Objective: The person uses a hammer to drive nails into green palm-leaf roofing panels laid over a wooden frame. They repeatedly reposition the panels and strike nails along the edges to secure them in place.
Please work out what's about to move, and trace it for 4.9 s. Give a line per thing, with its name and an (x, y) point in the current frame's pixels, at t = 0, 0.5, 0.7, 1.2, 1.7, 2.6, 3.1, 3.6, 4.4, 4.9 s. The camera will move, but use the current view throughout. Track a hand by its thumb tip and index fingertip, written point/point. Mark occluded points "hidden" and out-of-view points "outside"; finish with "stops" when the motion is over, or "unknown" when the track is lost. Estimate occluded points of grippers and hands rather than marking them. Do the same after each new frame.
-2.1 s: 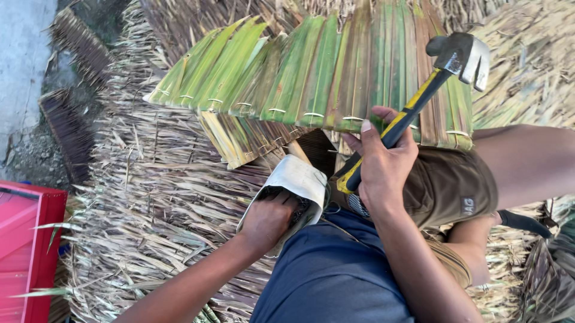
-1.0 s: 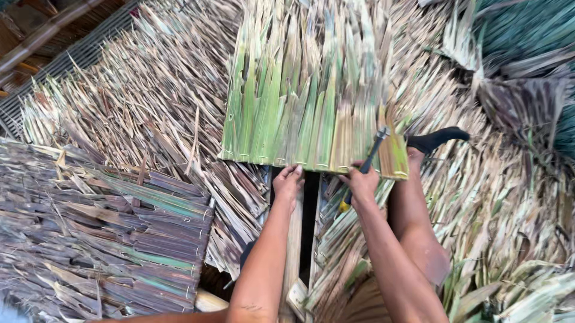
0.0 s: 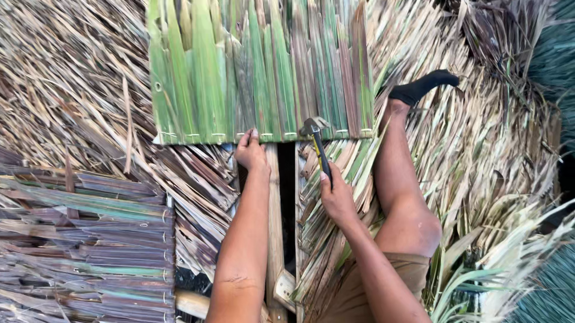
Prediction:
claw hammer with yellow and black handle: (321, 154) (326, 155) (328, 152) (330, 150) (321, 156) (345, 149) (353, 161) (354, 182) outside outside
green and brown palm-leaf panel: (261, 72) (257, 79) (257, 75) (256, 71) (260, 66) (256, 62) (261, 64) (272, 52) stops
left hand: (256, 129)/(255, 127) (295, 132)/(296, 129) (295, 130)/(297, 127) (294, 128)/(298, 127) (281, 137)/(278, 130) (283, 123)/(284, 126) (282, 123)/(284, 126) (284, 119)/(286, 120) outside outside
right hand: (324, 171)/(328, 159) (327, 173)/(322, 177) (333, 172)/(327, 180) (328, 176)/(331, 184) (321, 178)/(325, 184) (346, 197)/(347, 199) (338, 184)/(339, 187) (347, 220)/(345, 213) outside outside

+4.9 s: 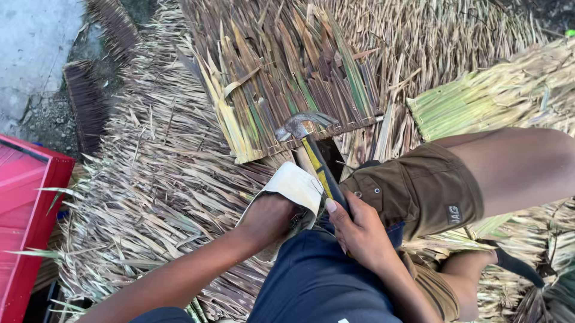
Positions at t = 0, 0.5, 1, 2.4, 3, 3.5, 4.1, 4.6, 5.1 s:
claw hammer with yellow and black handle: (321, 170) (536, 161) (400, 173) (406, 180) (397, 166) (397, 182) outside outside outside
green and brown palm-leaf panel: (476, 103) (476, 103) (476, 103) (437, 148) (422, 152) (421, 153) (389, 111) stops
left hand: (284, 220)/(286, 216) (325, 140)/(335, 137) (375, 148)/(378, 145) (362, 127)/(354, 122) (350, 124)/(348, 119) (352, 121)/(351, 120) (512, 236)/(512, 238) outside outside
right hand: (329, 204)/(332, 217) (522, 231)/(494, 217) (395, 193)/(394, 202) (398, 193)/(391, 202) (393, 176)/(392, 181) (388, 193)/(383, 203) (466, 309)/(462, 319) outside outside

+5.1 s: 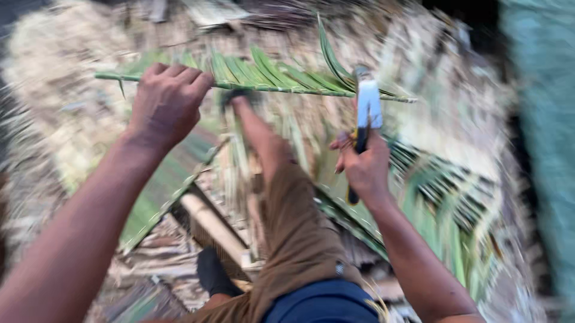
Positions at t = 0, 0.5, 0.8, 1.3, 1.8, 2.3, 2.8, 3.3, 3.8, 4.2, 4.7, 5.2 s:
claw hammer with yellow and black handle: (362, 130) (206, 153) (194, 171) (54, 160) outside outside outside outside outside (162, 144) (194, 154) (194, 173)
green palm-leaf panel: (261, 76) (96, 177) (105, 182) outside outside outside outside outside outside (53, 158) (110, 157) (114, 162)
left hand: (195, 89)/(206, 85) (80, 252)/(79, 232) (130, 238)/(123, 231) outside outside outside outside outside outside (71, 179)/(75, 170) (165, 179)/(164, 175) (170, 178)/(169, 176)
right hand: (339, 129)/(351, 100) (191, 154)/(192, 149) (184, 179)/(186, 174) (41, 171)/(37, 164) outside outside outside outside outside (149, 155)/(148, 152) (187, 160)/(192, 154) (202, 188)/(215, 190)

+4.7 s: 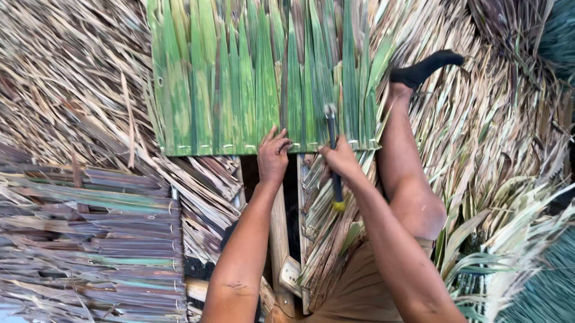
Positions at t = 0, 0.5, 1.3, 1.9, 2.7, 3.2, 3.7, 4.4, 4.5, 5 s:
claw hammer with yellow and black handle: (333, 148) (320, 166) (317, 167) (323, 167) (319, 171) (322, 167) (372, 217) outside outside outside
green palm-leaf panel: (268, 85) (263, 90) (253, 91) (264, 86) (260, 93) (256, 98) (250, 133) stops
left hand: (288, 144)/(290, 140) (290, 145)/(292, 142) (288, 147)/(290, 141) (254, 138)/(251, 138) (253, 150)/(248, 147) (253, 144)/(251, 141) (253, 84)/(251, 66) outside outside outside
right hand: (324, 149)/(330, 144) (318, 188)/(324, 196) (321, 186)/(323, 198) (326, 187)/(328, 201) (315, 183)/(318, 190) (323, 189)/(326, 195) (363, 252)/(363, 252) outside outside outside

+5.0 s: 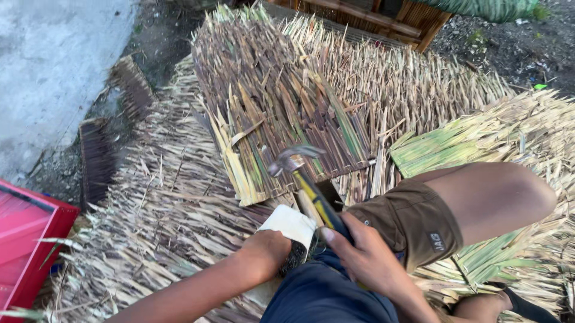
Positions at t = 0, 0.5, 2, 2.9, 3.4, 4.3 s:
claw hammer with yellow and black handle: (316, 199) outside (410, 201) (452, 211) (402, 195) (342, 150)
green palm-leaf panel: (454, 148) (454, 148) (445, 176) (433, 178) (429, 178) (449, 147)
left hand: (279, 254)/(280, 254) (413, 146)/(421, 144) (377, 156)/(373, 155) (357, 144)/(355, 140) (361, 141)/(360, 138) (261, 236)/(256, 234)
right hand: (328, 234)/(330, 236) outside/(565, 232) (404, 213)/(395, 223) (437, 208)/(426, 210) (397, 203)/(397, 215) (360, 193)/(352, 196)

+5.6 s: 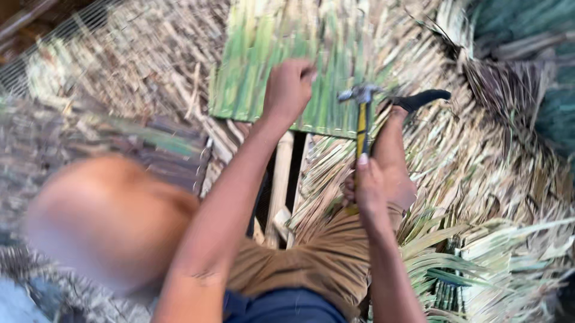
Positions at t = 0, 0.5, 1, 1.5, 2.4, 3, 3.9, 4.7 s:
claw hammer with yellow and black handle: (362, 135) (322, 158) (318, 140) (323, 141) (328, 130) (327, 133) (327, 125) (327, 129)
left hand: (314, 71)/(311, 70) (299, 123)/(302, 117) (292, 103)/(292, 98) (300, 121)/(305, 118) (299, 121)/(302, 119) (297, 116)/(300, 112) (298, 119)/(302, 118) (299, 121)/(296, 114)
right hand: (364, 159)/(355, 170) (319, 173)/(317, 184) (319, 151)/(316, 162) (322, 157)/(317, 172) (323, 149)/(321, 162) (325, 151)/(323, 165) (324, 145)/(321, 159) (324, 146)/(321, 158)

